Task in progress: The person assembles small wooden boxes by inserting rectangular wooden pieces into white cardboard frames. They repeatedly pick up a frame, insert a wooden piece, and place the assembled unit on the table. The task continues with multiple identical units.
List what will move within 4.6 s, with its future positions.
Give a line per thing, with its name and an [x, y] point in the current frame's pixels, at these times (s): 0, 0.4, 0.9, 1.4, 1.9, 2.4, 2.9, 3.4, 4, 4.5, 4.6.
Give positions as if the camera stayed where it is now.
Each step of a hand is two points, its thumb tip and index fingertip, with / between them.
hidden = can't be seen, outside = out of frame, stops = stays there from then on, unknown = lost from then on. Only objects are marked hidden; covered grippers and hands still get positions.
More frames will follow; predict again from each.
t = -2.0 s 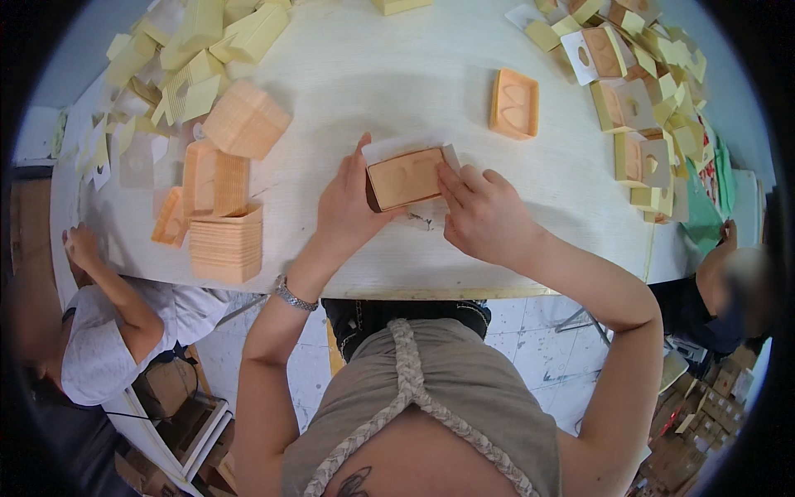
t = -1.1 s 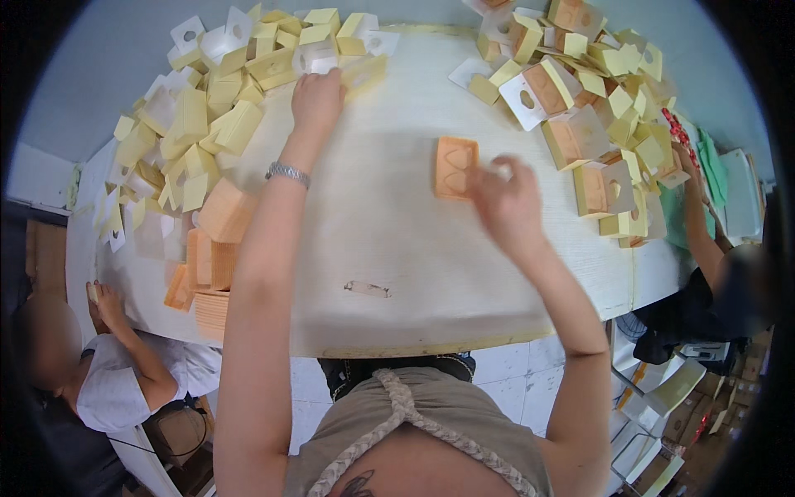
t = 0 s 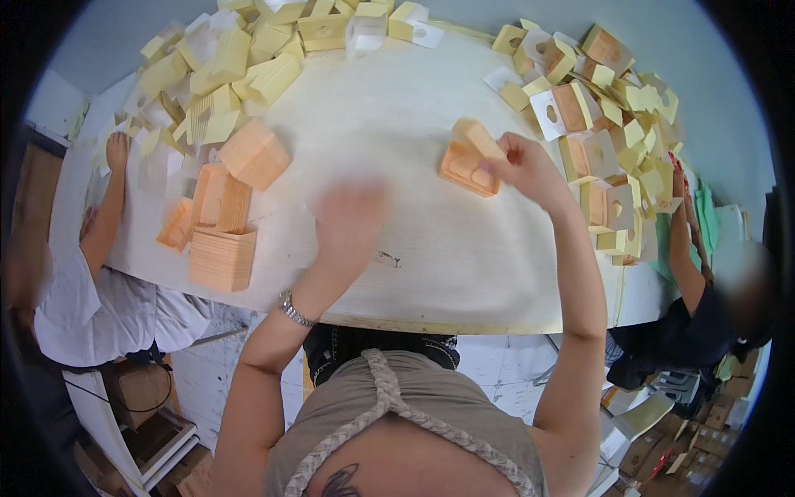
yellow and white cardboard box: [358, 196] [343, 198] [371, 199] [388, 207] [382, 205] [379, 200] [387, 205] stops
orange wood-look insert tray: [478, 139] [435, 236] [388, 207] [385, 214] [381, 210] [378, 207] [386, 211] stops
left hand: [375, 214]/[377, 194] [363, 224]/[315, 170] [378, 247]/[366, 174] [376, 244]/[362, 179] [374, 237]/[356, 185] [376, 238]/[354, 191] [374, 240]/[352, 192] [373, 233]/[351, 188] [374, 237]/[359, 181] [375, 238]/[363, 185] [377, 238]/[363, 194]
right hand: [477, 177]/[490, 169] [450, 254]/[444, 220] [408, 225]/[387, 207] [421, 236]/[405, 216] [419, 227]/[402, 210] [415, 223]/[407, 212] [424, 229]/[413, 215] [424, 221]/[424, 215] [389, 246]/[390, 239] [387, 233]/[379, 227] [383, 235]/[375, 230]

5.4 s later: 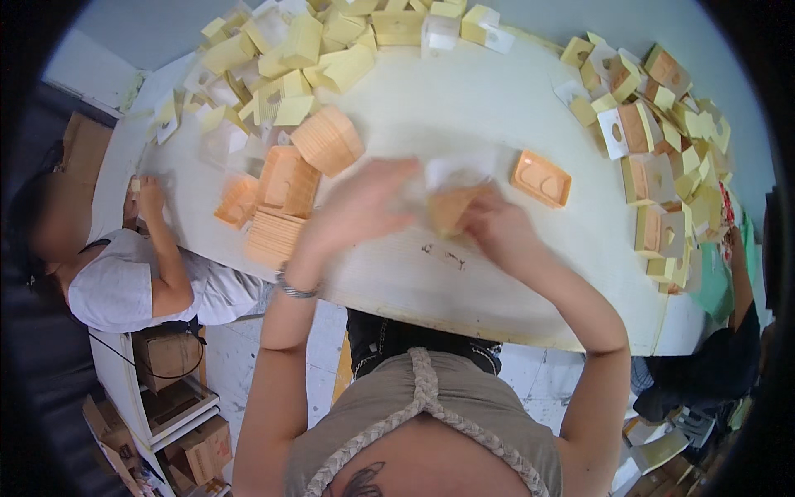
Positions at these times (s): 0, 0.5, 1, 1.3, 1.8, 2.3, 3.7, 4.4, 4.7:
yellow and white cardboard box: [457, 193] [606, 77] stops
orange wood-look insert tray: [456, 206] [605, 77] stops
yellow and white cardboard box: hidden [282, 71] [421, 187] [396, 183] [433, 184] [457, 209] [443, 205] stops
orange wood-look insert tray: [542, 178] [536, 176] [551, 160] [542, 160] [511, 268] [487, 218] [446, 211] stops
small stack of orange trays: [542, 180] [537, 178] [539, 188] [528, 186] stops
left hand: [403, 208]/[406, 154] [298, 72]/[283, 47] [414, 160]/[406, 161] [407, 185]/[428, 154] [431, 236]/[419, 172] [441, 244]/[438, 177] [440, 237]/[418, 173] stops
right hand: [481, 217]/[476, 205] [536, 202]/[536, 193] [544, 183]/[561, 192] [549, 171]/[556, 187] [536, 255]/[540, 242] [500, 254]/[485, 222] [468, 224]/[469, 196] [465, 243]/[460, 230] [465, 236]/[462, 230]

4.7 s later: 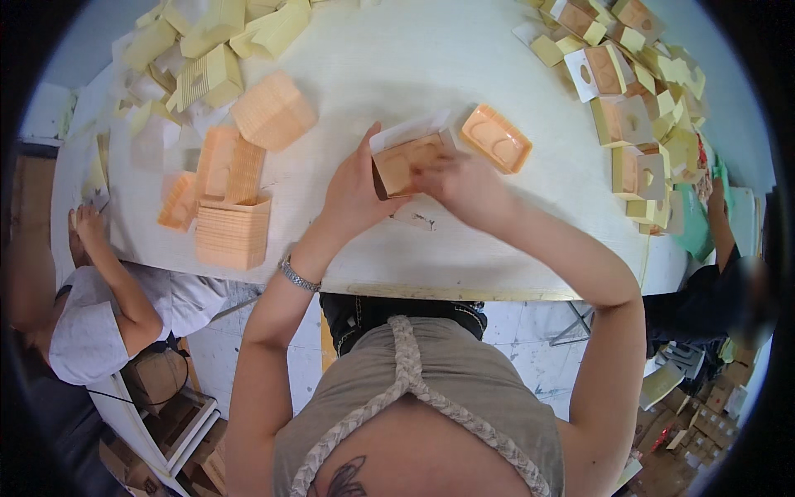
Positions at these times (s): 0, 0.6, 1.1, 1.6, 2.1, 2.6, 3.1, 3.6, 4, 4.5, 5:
yellow and white cardboard box: [411, 159] [410, 155] [637, 45] stops
orange wood-look insert tray: [411, 165] [411, 161] [634, 46] stops
yellow and white cardboard box: [209, 78] [209, 78] [169, 88] [388, 148] [422, 107] [448, 118] [417, 169] [428, 165] [423, 172] [416, 157] [423, 165]
orange wood-look insert tray: [497, 138] [497, 138] [474, 128] [528, 121] [476, 178] [474, 184] [460, 221] [429, 181] [423, 177] [416, 163] [425, 170]
small stack of orange trays: [497, 139] [497, 139] [473, 130] [500, 127] [517, 118] stops
left hand: [409, 195]/[375, 123] [396, 198]/[375, 133] [180, 87]/[142, 112] [388, 186]/[397, 159] [417, 121]/[361, 62] [442, 107]/[432, 69] [411, 210]/[365, 125] [411, 212]/[394, 140] [409, 204]/[395, 155] [400, 196]/[382, 143] [407, 203]/[390, 151]
right hand: [434, 192]/[430, 187] [427, 196]/[412, 184] [474, 158]/[476, 152] [515, 150]/[530, 137] [468, 208]/[480, 167] [474, 208]/[474, 168] [487, 258]/[463, 225] [452, 199]/[429, 193] [463, 194]/[446, 176] [458, 178]/[452, 166] [442, 201]/[435, 194]

